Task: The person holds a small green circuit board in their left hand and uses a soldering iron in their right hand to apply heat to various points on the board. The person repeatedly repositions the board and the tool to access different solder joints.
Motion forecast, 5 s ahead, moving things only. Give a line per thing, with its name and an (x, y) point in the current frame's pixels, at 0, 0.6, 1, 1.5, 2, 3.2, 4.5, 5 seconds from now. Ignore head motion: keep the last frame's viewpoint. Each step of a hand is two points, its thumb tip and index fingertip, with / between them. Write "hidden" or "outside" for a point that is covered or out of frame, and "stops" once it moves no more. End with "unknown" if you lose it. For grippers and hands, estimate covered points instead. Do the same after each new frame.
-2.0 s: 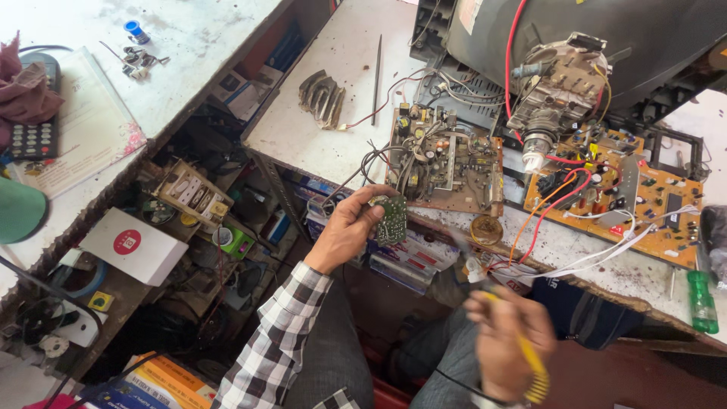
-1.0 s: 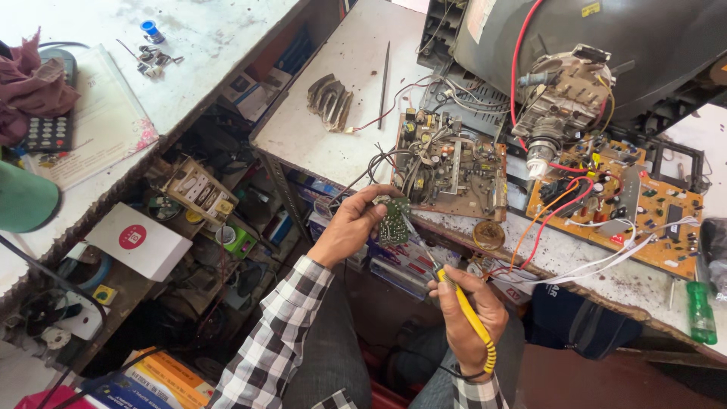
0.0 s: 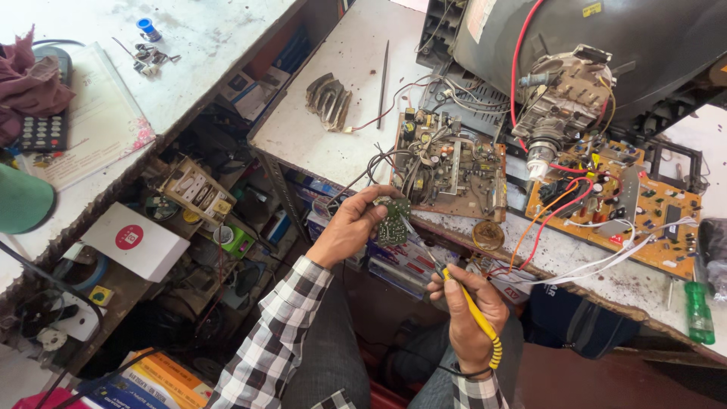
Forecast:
yellow-handled soldering iron: (452, 283) (450, 283) (579, 341) (512, 320) (435, 294) (426, 301) (435, 292) (438, 291)
right hand: (453, 284)/(452, 268) (449, 281)/(449, 267) (600, 354)/(582, 345) (523, 322)/(520, 310) (427, 292)/(435, 276) (414, 297)/(421, 285) (430, 290)/(433, 278) (432, 287)/(435, 275)

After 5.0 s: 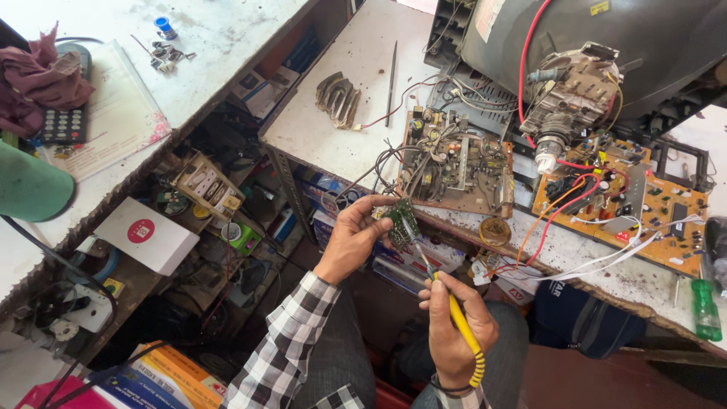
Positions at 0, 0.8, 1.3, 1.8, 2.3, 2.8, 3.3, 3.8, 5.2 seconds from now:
small green circuit board: (402, 224) (402, 225) (400, 221) (398, 225) (397, 224) (391, 222) (390, 215) (393, 220) (424, 223)
yellow-handled soldering iron: (444, 290) (440, 291) (585, 334) (552, 326) (467, 270) (473, 257) (470, 253) (465, 261) (460, 297)
left hand: (392, 221)/(398, 203) (395, 224)/(399, 203) (384, 212)/(393, 196) (381, 215)/(389, 200) (385, 215)/(395, 198) (381, 196)/(396, 193) (380, 188)/(395, 186) (382, 196)/(399, 192) (399, 229)/(400, 223)
right hand: (438, 285)/(441, 274) (434, 286)/(437, 271) (606, 338)/(589, 338) (568, 335)/(554, 324) (477, 269)/(471, 258) (483, 254)/(471, 244) (480, 247)/(467, 239) (476, 258)/(465, 252) (474, 296)/(465, 288)

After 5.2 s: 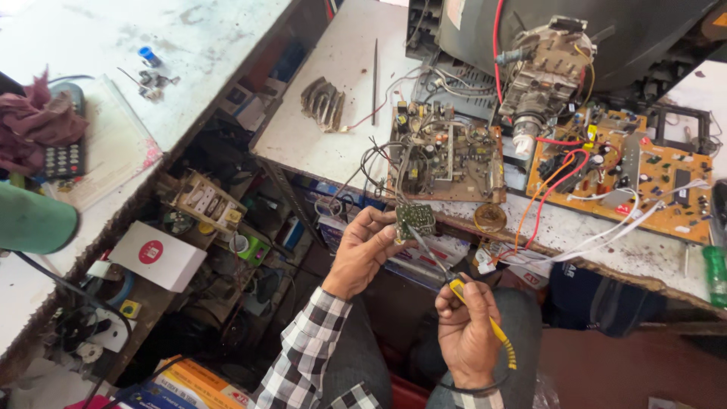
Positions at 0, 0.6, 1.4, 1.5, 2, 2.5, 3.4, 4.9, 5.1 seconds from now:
yellow-handled soldering iron: (460, 290) (456, 293) (458, 298) (458, 298) (582, 329) (656, 353) (498, 303) (636, 336) (530, 322)
right hand: (474, 287)/(464, 280) (467, 287)/(456, 288) (469, 295)/(463, 286) (468, 296)/(462, 286) (606, 335)/(589, 326) (680, 361)/(660, 349) (511, 299)/(503, 288) (661, 341)/(636, 337) (524, 324)/(521, 323)

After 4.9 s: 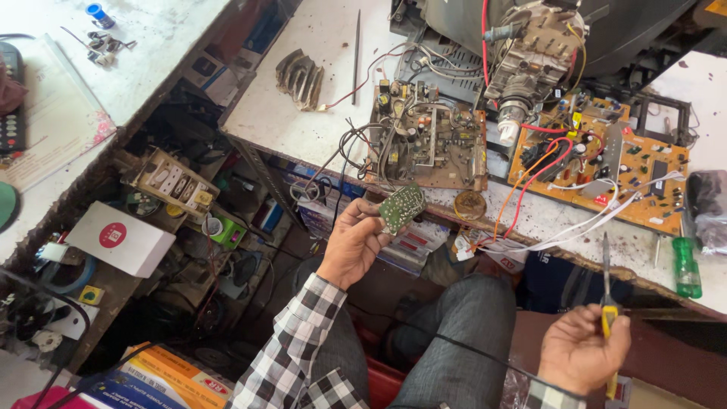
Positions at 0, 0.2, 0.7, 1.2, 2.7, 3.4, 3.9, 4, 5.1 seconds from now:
yellow-handled soldering iron: (609, 316) (510, 304) (446, 281) (444, 285) (444, 299) (440, 300) (466, 300) (491, 303) (447, 292)
left hand: (381, 220)/(374, 210) (379, 219)/(372, 211) (379, 220)/(372, 211) (382, 220)/(374, 214) (391, 229)/(385, 215) (392, 231)/(387, 220) (391, 231)/(387, 219) (391, 229)/(387, 217) (385, 227)/(391, 208)
right hand: (631, 321)/(609, 317) (505, 307)/(501, 306) (457, 281)/(451, 270) (456, 284)/(447, 275) (444, 300)/(445, 285) (437, 300)/(440, 287) (476, 306)/(474, 295) (506, 308)/(500, 300) (444, 293)/(449, 280)

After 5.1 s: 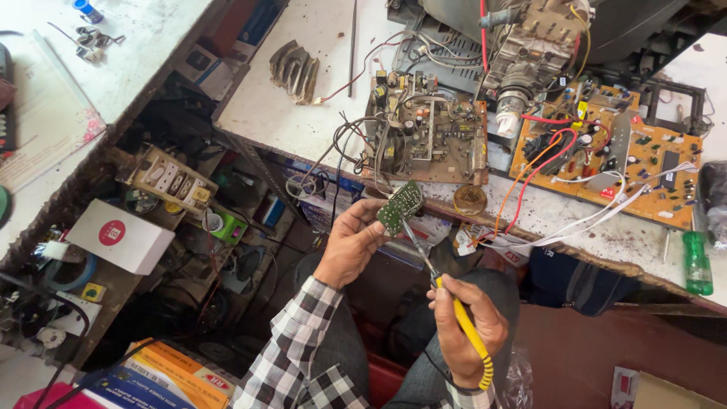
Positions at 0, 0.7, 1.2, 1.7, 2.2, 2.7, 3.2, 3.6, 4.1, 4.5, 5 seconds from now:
yellow-handled soldering iron: (445, 290) (445, 293) (462, 293) (632, 325) (541, 288) (509, 272) (440, 290) (442, 290) (510, 306) (624, 323) (466, 269)
right hand: (442, 291)/(447, 278) (441, 295)/(446, 281) (467, 297)/(465, 285) (654, 333)/(635, 321) (547, 287)/(546, 276) (511, 270)/(509, 264) (437, 292)/(441, 278) (440, 292)/(443, 279) (527, 310)/(519, 305) (646, 327)/(622, 326) (480, 264)/(470, 262)

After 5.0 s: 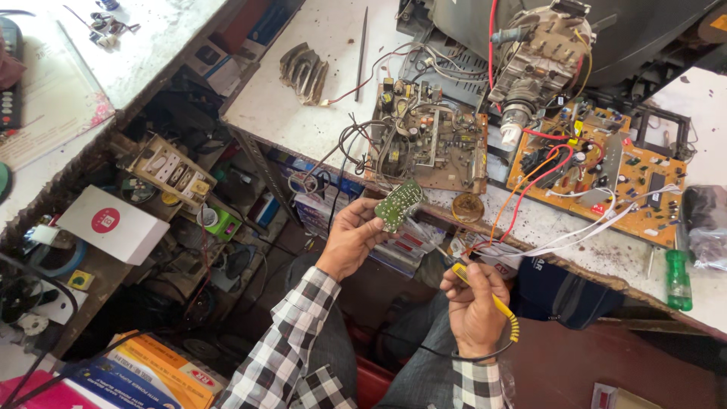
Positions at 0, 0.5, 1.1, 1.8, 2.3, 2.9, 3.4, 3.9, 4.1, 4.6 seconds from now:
yellow-handled soldering iron: (462, 273) (463, 272) (464, 270) (464, 269) (459, 272) (483, 291) (586, 337) (453, 279) (454, 280) (456, 288)
right hand: (477, 268)/(467, 265) (475, 268)/(467, 268) (473, 261)/(466, 264) (475, 262)/(468, 265) (471, 268)/(460, 263) (497, 291)/(489, 285) (601, 339)/(582, 338) (466, 277)/(458, 270) (468, 278)/(458, 272) (466, 287)/(461, 278)

